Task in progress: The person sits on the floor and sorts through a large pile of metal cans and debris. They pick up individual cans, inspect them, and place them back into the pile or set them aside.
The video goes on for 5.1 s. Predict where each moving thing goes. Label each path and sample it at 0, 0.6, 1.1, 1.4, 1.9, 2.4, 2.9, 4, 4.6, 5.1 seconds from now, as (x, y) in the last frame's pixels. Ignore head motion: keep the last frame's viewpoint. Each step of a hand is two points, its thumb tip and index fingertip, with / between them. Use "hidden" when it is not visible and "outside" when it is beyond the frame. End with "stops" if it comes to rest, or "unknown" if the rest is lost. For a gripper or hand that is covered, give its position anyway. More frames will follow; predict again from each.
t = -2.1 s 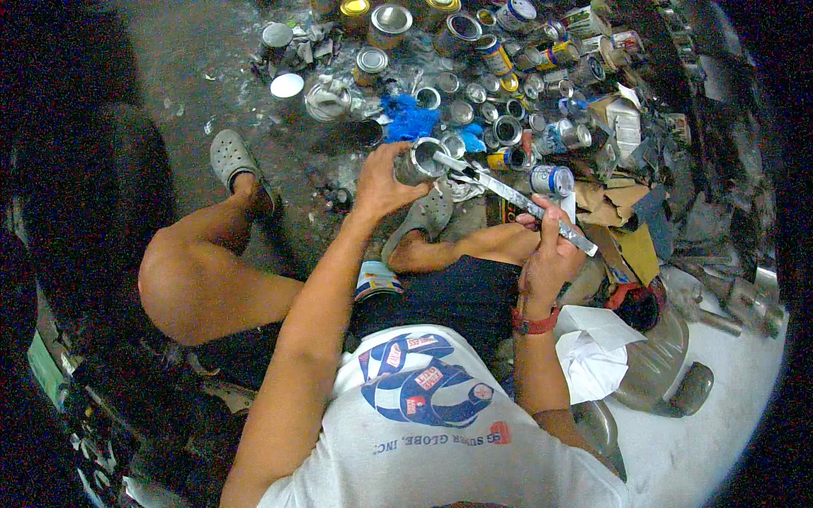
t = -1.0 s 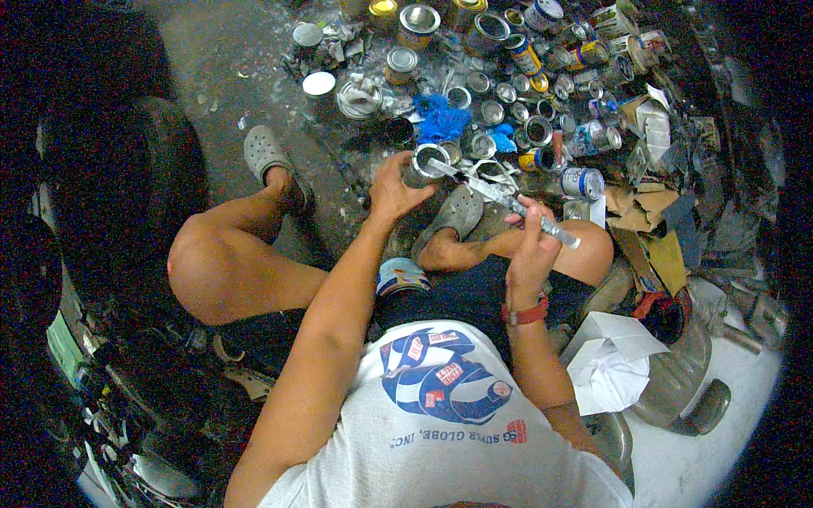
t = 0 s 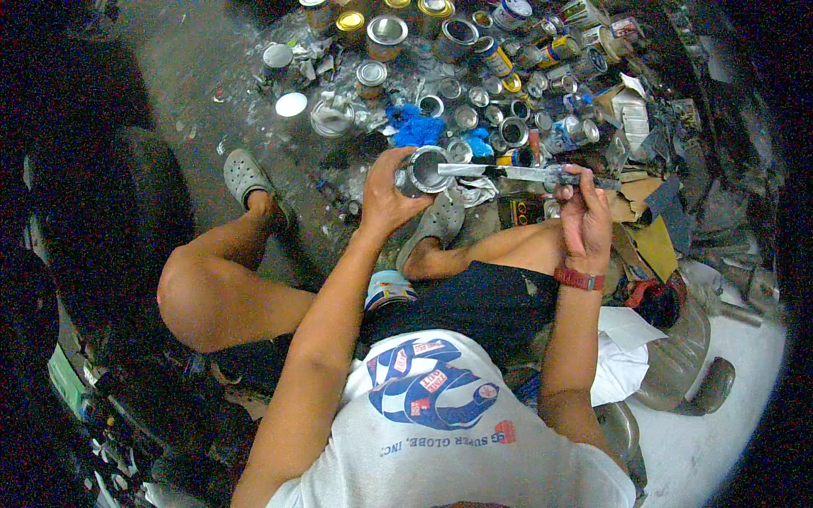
small open metal mixing can: (426, 171) (425, 175) (425, 183) (418, 197) (417, 201) (417, 190) (406, 192) hidden hidden (413, 185)
long flat paint-stained stirring stick: (523, 174) (521, 173) (512, 181) (453, 203) (474, 186) (514, 179) (484, 187) (456, 212) (450, 218) (449, 204)
small round tin with silvery contents: (459, 151) (459, 151) (459, 151) (459, 151) (459, 151) (459, 151) (459, 151) (459, 151) (454, 154) (456, 131)
left hand: (432, 188)/(414, 150) (428, 192)/(414, 154) (424, 201)/(415, 162) (415, 219)/(407, 177) (415, 225)/(406, 183) (423, 214)/(410, 174) (402, 213)/(393, 179) (441, 148)/(450, 130) (444, 151)/(457, 131) (455, 151)/(445, 98)
right hand: (590, 172)/(572, 165) (589, 168)/(569, 164) (508, 175)/(498, 176) (440, 204)/(438, 202) (459, 175)/(450, 184) (536, 160)/(518, 171) (469, 176)/(458, 185) (439, 195)/(433, 201) (432, 201)/(429, 208) (440, 190)/(430, 197)

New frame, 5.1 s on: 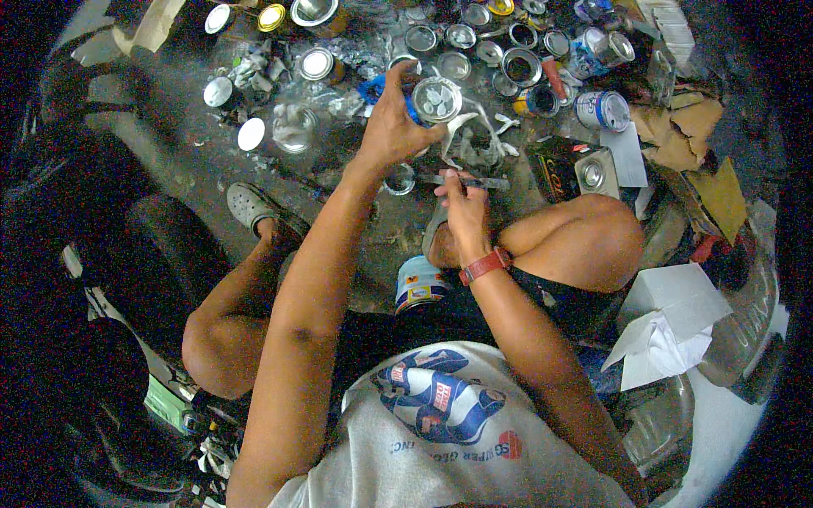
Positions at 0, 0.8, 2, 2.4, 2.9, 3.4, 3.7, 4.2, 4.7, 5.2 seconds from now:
long flat paint-stained stirring stick: (462, 182) (571, 176) (594, 142) (613, 158) (534, 209) (426, 198) (430, 204) hidden hidden hidden
small round tin with silvery contents: (436, 100) (458, 103) (493, 118) (493, 124) (476, 112) (475, 115) (487, 120) (494, 125) (491, 124) (488, 122)
left hand: (444, 124)/(409, 61) (461, 137)/(439, 55) (492, 151)/(473, 62) (492, 158)/(473, 71) (473, 145)/(460, 65) (475, 148)/(461, 68) (483, 152)/(467, 70) (484, 157)/(479, 77) stops
right hand: (447, 170)/(440, 177) (616, 176)/(590, 171) (632, 143)/(605, 137) (665, 170)/(637, 159) (559, 198)/(538, 202) (416, 206)/(419, 199) (423, 210)/(424, 205) (433, 193)/(427, 197) (436, 187)/(431, 191) (438, 196)/(434, 196)

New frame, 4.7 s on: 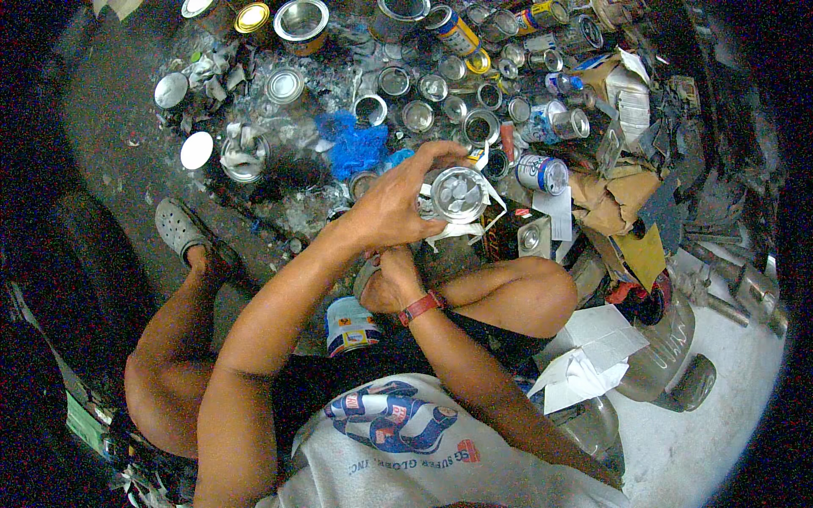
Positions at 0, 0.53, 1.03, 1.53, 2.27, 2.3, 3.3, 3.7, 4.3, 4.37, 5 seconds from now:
small round tin with silvery contents: (459, 194) (454, 190) (454, 189) (453, 187) (455, 191) (454, 189) (454, 188) (456, 189) (454, 185) (451, 181) (434, 162)
left hand: (443, 224)/(459, 149) (441, 220)/(455, 147) (442, 217)/(451, 143) (441, 216)/(451, 143) (450, 224)/(448, 141) (450, 223)/(448, 141) (448, 221)/(452, 139) (449, 223)/(455, 140) (446, 215)/(450, 141) (447, 209)/(444, 139) (425, 159)/(446, 142)
right hand: (376, 232)/(370, 235) (374, 239)/(369, 238) (372, 241)/(368, 235) (372, 239)/(367, 235) (370, 238)/(369, 237) (370, 238)/(369, 237) (369, 234)/(367, 234) (369, 234)/(366, 237) (371, 238)/(366, 234) (370, 238)/(365, 233) (396, 233)/(369, 230)

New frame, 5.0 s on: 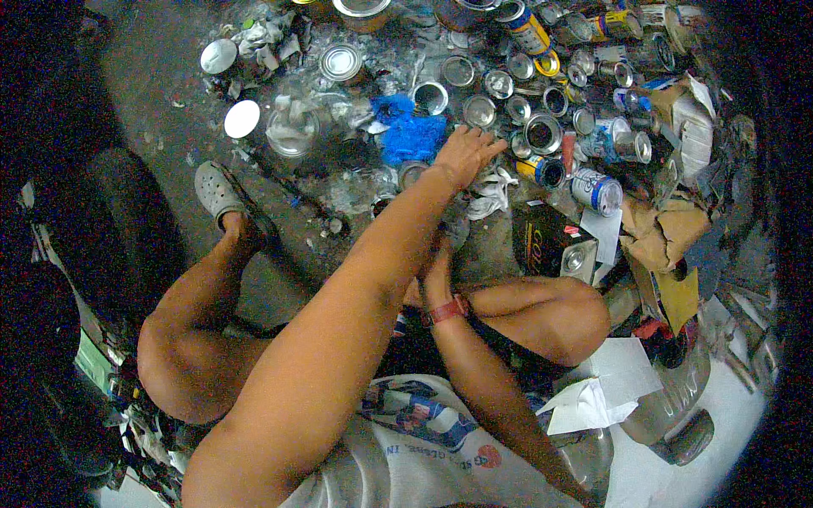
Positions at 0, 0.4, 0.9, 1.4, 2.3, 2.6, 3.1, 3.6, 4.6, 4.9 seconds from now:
small open metal mixing can: (384, 208) (384, 208) (384, 208) (384, 208) (374, 222) (372, 226) (378, 214) (370, 192) (349, 193) (348, 194)
long flat paint-stained stirring stick: hidden (413, 215) (417, 210) (417, 210) (386, 226) (387, 228) (393, 213) (404, 174) (357, 189) (359, 191)
black rectangular GOLD tin with silver top: (556, 245) (556, 245) (556, 245) (556, 245) (556, 252) (556, 256) (560, 252) (477, 260) (448, 294) (452, 291)
left hand: (481, 156)/(505, 142) (456, 148)/(472, 112) (368, 228)/(358, 186) (375, 210)/(378, 174) (379, 232)/(357, 185) (390, 230)/(359, 186) (413, 208)/(343, 157) (403, 176)/(328, 123) (376, 181)/(307, 137) (377, 182)/(309, 139)
right hand: (440, 228)/(413, 220) (419, 211)/(416, 214) (448, 224)/(463, 209) (583, 277)/(620, 262) (548, 262)/(585, 237) (547, 269)/(584, 240) (586, 280)/(570, 229) (520, 272)/(462, 199) (444, 284)/(431, 199) (444, 282)/(441, 194)

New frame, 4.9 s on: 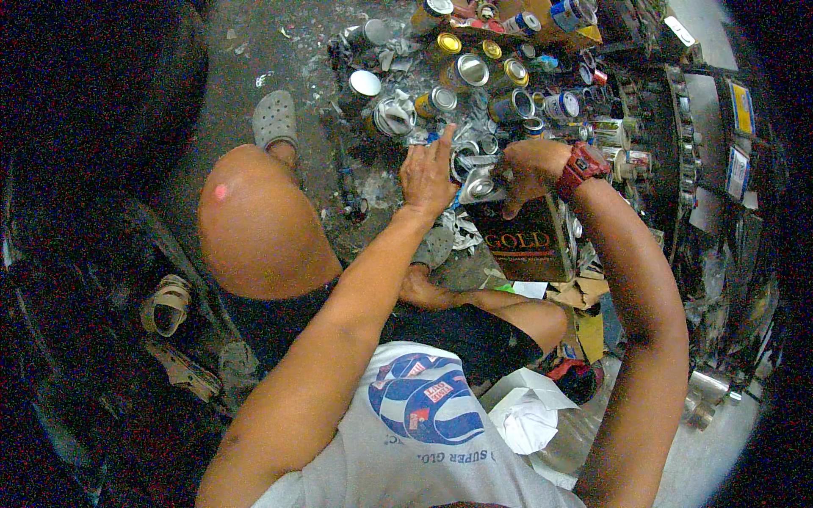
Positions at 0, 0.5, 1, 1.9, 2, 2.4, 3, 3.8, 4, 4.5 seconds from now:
small open metal mixing can: (467, 160) (470, 162) (472, 164) (473, 168) (473, 168) (474, 171) (474, 171) (484, 179) (500, 191) (469, 220)
long flat paint-stained stirring stick: (481, 159) (484, 161) (485, 162) (486, 167) (487, 167) (486, 168) (486, 170) (509, 175) (521, 187) (488, 217)
black rectangular GOLD tin with silver top: (516, 225) (519, 227) (518, 227) (519, 228) (519, 228) (519, 229) (518, 230) (514, 234) (525, 235) (550, 274)
left hand: (449, 174)/(452, 123) (454, 176)/(456, 125) (455, 180)/(457, 129) (458, 183)/(459, 131) (459, 183)/(458, 132) (465, 182)/(460, 134) (464, 182)/(459, 136) (466, 194)/(465, 137) (485, 209)/(475, 148) (443, 223)/(439, 166)
right hand: (513, 219)/(506, 183) (517, 218)/(505, 182) (520, 220)/(506, 186) (520, 223)/(507, 187) (520, 224)/(506, 187) (519, 224)/(505, 189) (518, 224)/(504, 189) (524, 247)/(509, 200) (532, 262)/(532, 212) (540, 292)/(563, 260)

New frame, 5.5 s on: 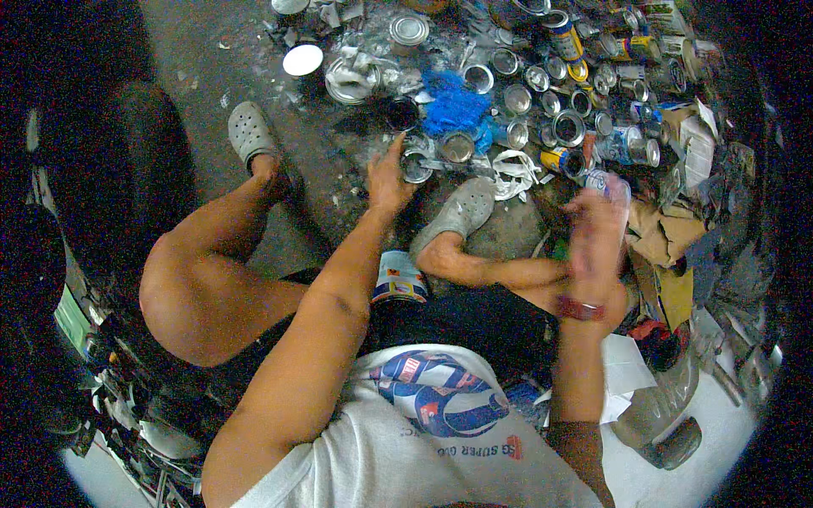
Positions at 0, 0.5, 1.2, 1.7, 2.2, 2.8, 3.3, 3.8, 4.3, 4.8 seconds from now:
long flat paint-stained stirring stick: (433, 164) (423, 168) (418, 170) hidden hidden (419, 176) (423, 169) (456, 169) (439, 161) hidden
spray gun with white-lidded cup: (309, 83) (309, 83) (309, 83) (309, 83) (309, 83) (309, 83) (309, 83) (318, 88) (306, 131) (399, 212)
left hand: (417, 184)/(402, 133) (382, 166)/(358, 139) (343, 82)/(345, 72) (348, 74)/(348, 71) (357, 77)/(358, 80) (350, 104)/(354, 74) (332, 136)/(315, 138) (342, 128)/(330, 137) (325, 164)/(316, 163) (350, 203)/(347, 187)
right hand: (580, 195)/(596, 176) (417, 170)/(423, 166) (416, 176)/(417, 168) (423, 170)/(423, 165) (420, 186)/(420, 179) (418, 185)/(419, 180) (420, 176)/(421, 170) (442, 166)/(444, 173) (448, 148)/(472, 146) (387, 181)/(398, 132)

